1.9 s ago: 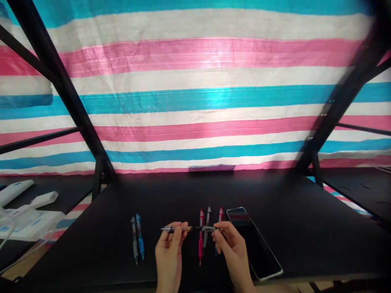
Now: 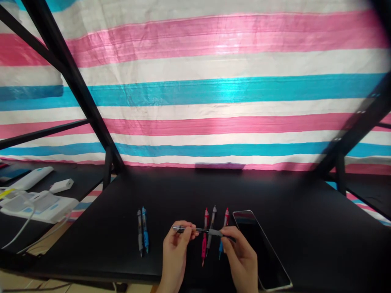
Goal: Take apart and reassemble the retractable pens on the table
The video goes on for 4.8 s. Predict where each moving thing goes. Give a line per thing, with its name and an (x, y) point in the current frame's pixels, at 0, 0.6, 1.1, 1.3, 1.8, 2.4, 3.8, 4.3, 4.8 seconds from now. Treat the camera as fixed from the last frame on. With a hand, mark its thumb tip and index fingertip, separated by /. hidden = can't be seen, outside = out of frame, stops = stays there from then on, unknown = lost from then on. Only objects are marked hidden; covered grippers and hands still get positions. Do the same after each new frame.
gray retractable pen: (202, 230) (201, 231) (200, 232) (200, 232) (198, 228) (199, 231) (181, 242) (181, 243) (169, 234)
left hand: (191, 226)/(190, 226) (191, 226)/(190, 227) (195, 229)/(194, 229) (195, 229)/(194, 231) (189, 226)/(188, 225) (189, 226)/(189, 226) (176, 223)/(168, 215) (179, 221)/(174, 213) (166, 214)/(162, 204)
right hand: (223, 237)/(221, 235) (221, 237)/(219, 236) (220, 236)/(218, 235) (220, 235)/(218, 238) (221, 236)/(220, 225) (216, 238)/(215, 232) (221, 239)/(217, 236) (220, 240)/(216, 240) (219, 242)/(215, 242)

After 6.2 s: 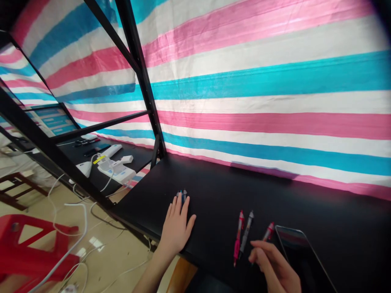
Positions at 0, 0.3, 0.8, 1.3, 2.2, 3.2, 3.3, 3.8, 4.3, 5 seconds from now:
gray retractable pen: (185, 195) (195, 194) (195, 200) (195, 208) stops
pink retractable pen: (238, 238) (238, 238) (238, 238) (234, 234) (238, 228) (234, 233) (233, 231) (230, 229) stops
blue retractable pen: (180, 195) (189, 194) (194, 196) (191, 208) stops
left hand: (192, 214)/(188, 197) (202, 216)/(198, 197) (200, 213)/(199, 195) (228, 232)/(238, 237) (228, 225)/(220, 203) (230, 231)/(223, 226) (229, 229)/(221, 224) (226, 226)/(218, 220) (226, 226)/(216, 220) (223, 224)/(213, 219)
right hand: (256, 250)/(252, 248) (256, 247)/(251, 247) (259, 246)/(251, 244) (268, 243)/(258, 242) (260, 239)/(254, 250) (257, 242)/(256, 234) (262, 240)/(256, 235) (258, 238)/(254, 253) (261, 239)/(254, 248) (259, 239)/(256, 254)

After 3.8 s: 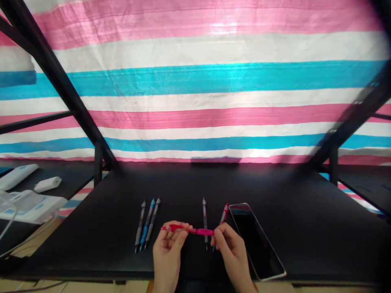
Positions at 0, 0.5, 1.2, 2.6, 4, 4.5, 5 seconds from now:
right hand: (214, 228)/(213, 244) (216, 228)/(213, 238) (215, 229)/(215, 244) (231, 229)/(229, 230) (215, 231)/(211, 242) (209, 234)/(208, 234) (211, 234)/(215, 256)

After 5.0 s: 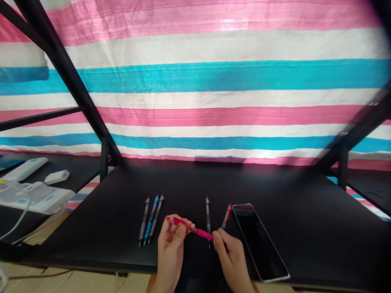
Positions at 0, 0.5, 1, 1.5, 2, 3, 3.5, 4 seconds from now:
pink retractable pen: (192, 229) (190, 230) (172, 225) (176, 229) (170, 227) (160, 217) stops
left hand: (186, 224)/(181, 220) (184, 227)/(182, 228) (169, 212)/(159, 195) (176, 213)/(167, 204) (172, 209)/(167, 195) (168, 203)/(172, 190) (194, 217)/(206, 209) (193, 218)/(204, 221)
right hand: (215, 232)/(217, 253) (215, 231)/(219, 254) (217, 231)/(215, 254) (213, 234)/(216, 257) (212, 235)/(216, 257) (212, 238)/(217, 259) (232, 231)/(228, 251) (218, 231)/(213, 240)

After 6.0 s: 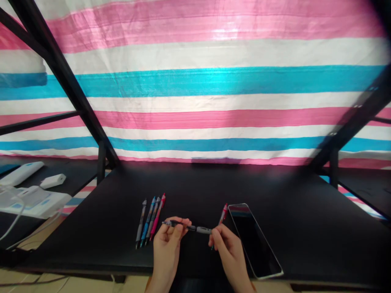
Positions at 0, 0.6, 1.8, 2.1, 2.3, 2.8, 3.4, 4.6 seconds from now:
left hand: (182, 223)/(179, 220) (182, 223)/(179, 220) (172, 221)/(171, 220) (175, 221)/(173, 220) (175, 221)/(174, 220) (180, 222)/(177, 221) (183, 223)/(181, 222) (184, 222)/(182, 221)
right hand: (212, 230)/(211, 244) (211, 231)/(209, 236) (224, 232)/(226, 229) (223, 232)/(226, 231) (222, 232)/(224, 231) (215, 234)/(215, 232) (210, 235)/(207, 241) (212, 234)/(212, 250)

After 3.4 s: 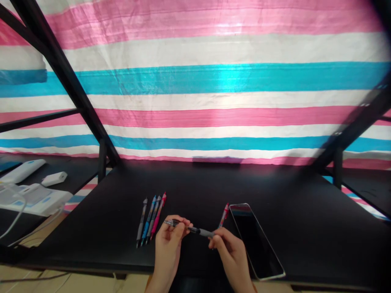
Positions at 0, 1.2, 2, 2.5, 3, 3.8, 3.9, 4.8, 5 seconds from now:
gray retractable pen: (191, 229) (191, 229) (178, 226) (176, 233) (171, 223) (162, 212) (163, 211) (163, 214) (163, 214)
left hand: (184, 223)/(181, 221) (184, 222)/(182, 220) (169, 212)/(159, 198) (171, 210)/(164, 205) (168, 200)/(163, 194) (165, 191)/(161, 185) (166, 189)/(162, 184) (171, 204)/(181, 197) (197, 218)/(210, 218)
right hand: (211, 235)/(208, 241) (213, 233)/(213, 250) (219, 233)/(210, 247) (218, 233)/(211, 248) (216, 235)/(211, 250) (213, 235)/(211, 251) (213, 236)/(211, 252) (217, 235)/(212, 248) (230, 234)/(223, 247)

